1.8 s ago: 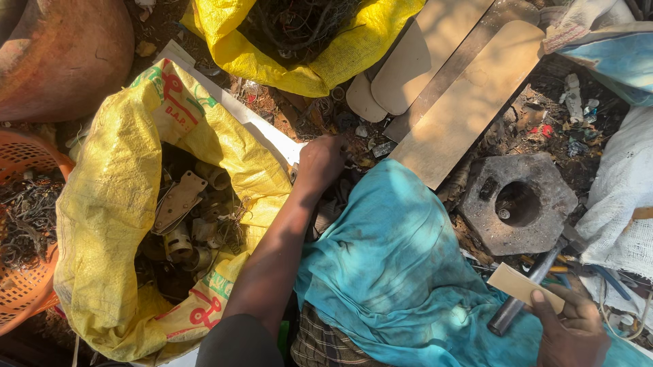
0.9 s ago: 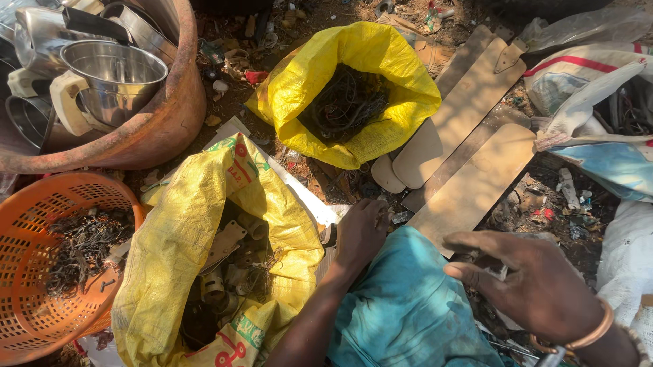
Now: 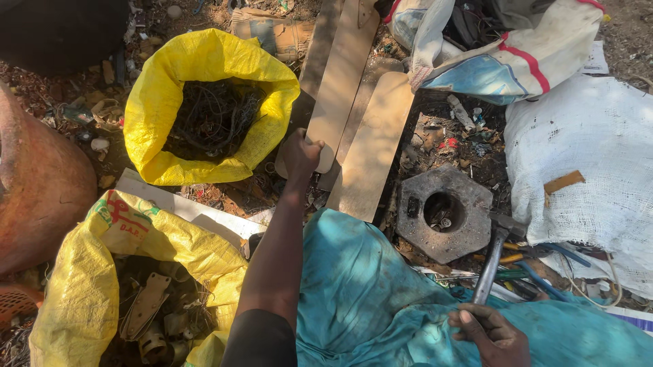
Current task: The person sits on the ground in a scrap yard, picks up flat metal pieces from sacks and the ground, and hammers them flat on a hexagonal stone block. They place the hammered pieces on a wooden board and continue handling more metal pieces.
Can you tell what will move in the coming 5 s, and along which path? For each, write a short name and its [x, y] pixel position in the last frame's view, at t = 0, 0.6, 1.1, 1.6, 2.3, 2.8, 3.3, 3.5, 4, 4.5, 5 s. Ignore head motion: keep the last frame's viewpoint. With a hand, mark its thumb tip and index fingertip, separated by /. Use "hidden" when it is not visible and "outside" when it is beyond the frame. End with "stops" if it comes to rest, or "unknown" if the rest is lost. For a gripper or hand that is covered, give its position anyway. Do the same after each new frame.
long beige fan blade: [342, 82] hidden outside outside [557, 165] outside outside outside outside outside [466, 212]
left hand: [328, 139]/[309, 128] [286, 276]/[299, 261] [419, 200]/[423, 178] [365, 196]/[416, 171] [489, 181]/[477, 200] [615, 261]/[540, 276] [523, 194]/[508, 233] [561, 240]/[519, 247] [614, 346]/[613, 267] [558, 300]/[589, 273] [428, 158]/[427, 154]
right hand: [467, 314]/[463, 308] [612, 239]/[535, 217] [518, 257]/[468, 238] [492, 266]/[478, 247] [465, 256]/[455, 255] [499, 270]/[478, 259] [544, 254]/[503, 234] [544, 264]/[503, 239] [543, 258]/[516, 230] [519, 271]/[509, 243] [502, 315]/[487, 267]

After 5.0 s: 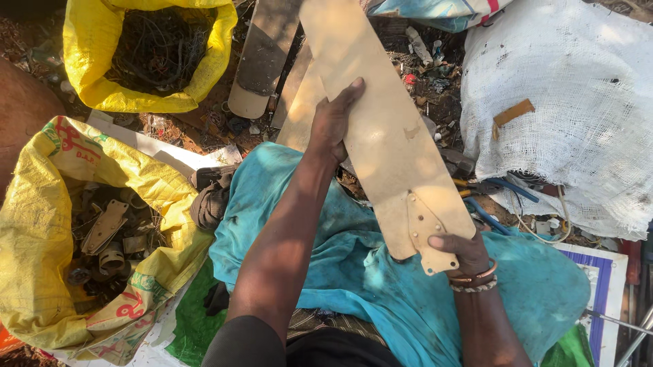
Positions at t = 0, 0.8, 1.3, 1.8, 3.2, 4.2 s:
long beige fan blade: [380, 127] [558, 263] [390, 113] [353, 102] [310, 76] [310, 76]
beige fan blade mounting bracket: hidden hidden hidden [427, 214] [389, 235] [410, 227]
left hand: [359, 81]/[367, 83] [517, 264]/[542, 230] [363, 62]/[375, 67] [347, 83]/[349, 84] [403, 54]/[414, 45] outside
right hand: [435, 242]/[429, 200] [490, 201]/[473, 177] [454, 229]/[447, 193] [435, 211]/[434, 186] [390, 236]/[375, 234] [416, 218]/[411, 215]

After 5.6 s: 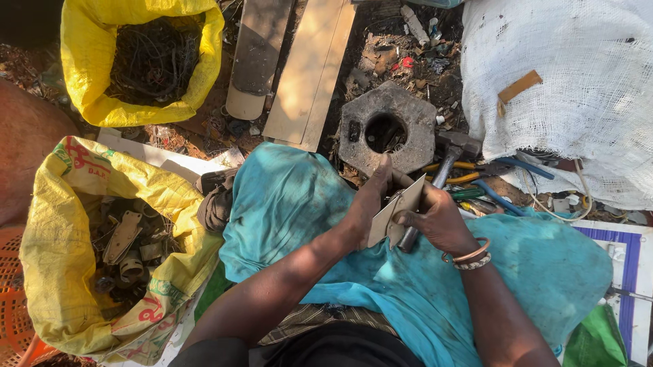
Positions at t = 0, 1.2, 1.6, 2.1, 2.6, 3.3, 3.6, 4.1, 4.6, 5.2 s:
beige fan blade mounting bracket: [398, 211] [429, 176] [431, 179] [419, 172] [388, 209] [433, 178] [445, 179] [390, 221] [412, 198] [432, 175]
left hand: [383, 159]/[414, 187] [444, 179]/[424, 133] [433, 169]/[421, 141] [398, 126]/[408, 155] [382, 123]/[405, 184] [419, 109]/[429, 150] [451, 189]/[440, 135] [387, 194]/[402, 184] [389, 154]/[406, 183] [436, 174]/[423, 133]
right hand: [396, 220]/[397, 178] [404, 201]/[402, 181] [412, 204]/[419, 176] [428, 185]/[420, 168] [397, 220]/[391, 211] [418, 192]/[420, 201] [421, 201]/[425, 183] [409, 239]/[389, 198] [401, 208]/[399, 198] [430, 187]/[426, 177]

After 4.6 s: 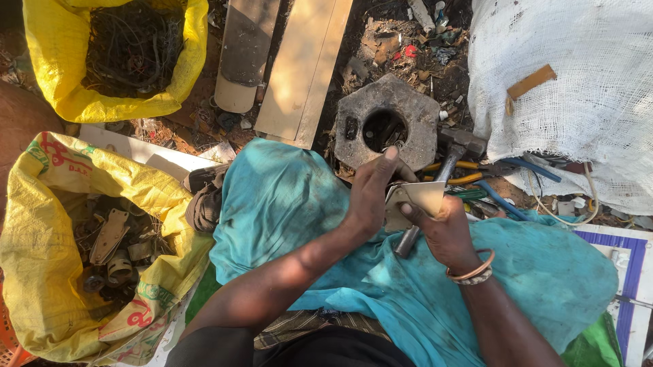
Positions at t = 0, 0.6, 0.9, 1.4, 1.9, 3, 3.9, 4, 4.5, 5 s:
beige fan blade mounting bracket: [411, 202] [432, 177] [410, 204] [448, 170] [450, 165] [432, 183] [444, 221] [443, 223] [441, 231] [446, 226]
small beige metal piece: hidden hidden hidden [399, 158] [344, 126] stops
left hand: [388, 157]/[405, 185] [437, 179]/[425, 132] [389, 184]/[409, 169] [390, 146]/[403, 147] [344, 111]/[330, 97] [437, 160]/[414, 176] [470, 175]/[488, 145] [483, 198]/[501, 157] [458, 173]/[469, 146] [454, 168]/[455, 143]
right hand: [399, 211]/[398, 200] [431, 190]/[426, 178] [431, 209]/[418, 184] [456, 177]/[457, 160] [463, 171]/[459, 156] [442, 176]/[422, 185] [470, 177]/[446, 162] [468, 176]/[443, 162] [460, 191]/[438, 183] [460, 186]/[440, 180]

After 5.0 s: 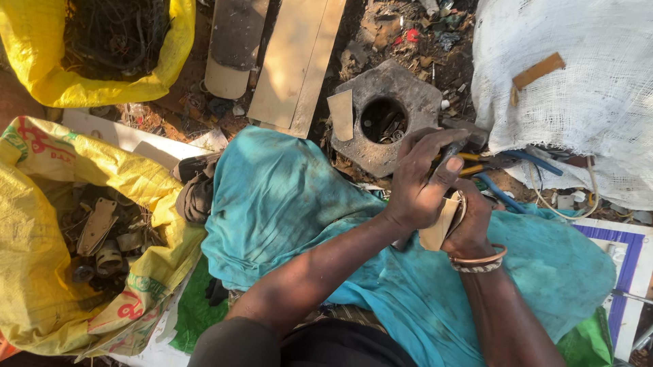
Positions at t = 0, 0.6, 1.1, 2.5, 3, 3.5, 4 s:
beige fan blade mounting bracket: [444, 219] [446, 214] [438, 212] [457, 187] [427, 197] [428, 179] [382, 152]
left hand: [456, 161]/[457, 135] [463, 150]/[462, 113] [445, 149]/[454, 111] [491, 189]/[488, 152] [363, 77]/[361, 90] [361, 84]/[338, 69] [355, 176]/[356, 150]
right hand: [460, 178]/[439, 171] [476, 170]/[452, 163] [465, 167]/[446, 162] [471, 162]/[447, 152] [467, 151]/[429, 180] [461, 154]/[434, 159] [431, 170]/[415, 165]

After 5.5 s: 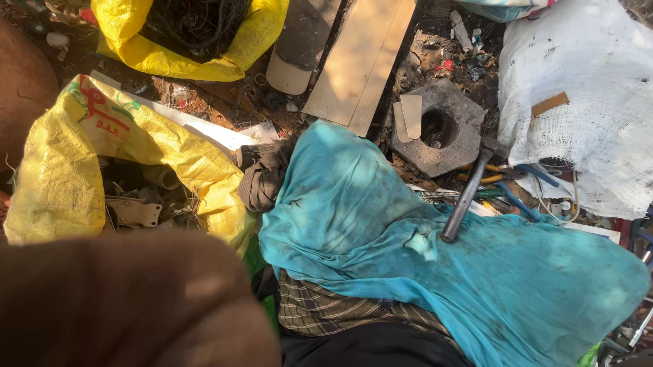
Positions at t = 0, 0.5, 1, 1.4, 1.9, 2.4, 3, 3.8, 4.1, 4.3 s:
dark fan blade: [307, 34] [307, 34] outside outside [452, 121] [396, 87] [471, 22] [620, 116] [609, 216] [601, 229]
right hand: [603, 287]/[613, 270] [531, 265]/[536, 253] [484, 273]/[484, 259] [492, 245]/[494, 238] [638, 119]/[593, 91] [461, 174]/[471, 167] [449, 180]/[439, 171] [451, 180]/[441, 167] [482, 187]/[468, 169] [482, 189]/[471, 169]

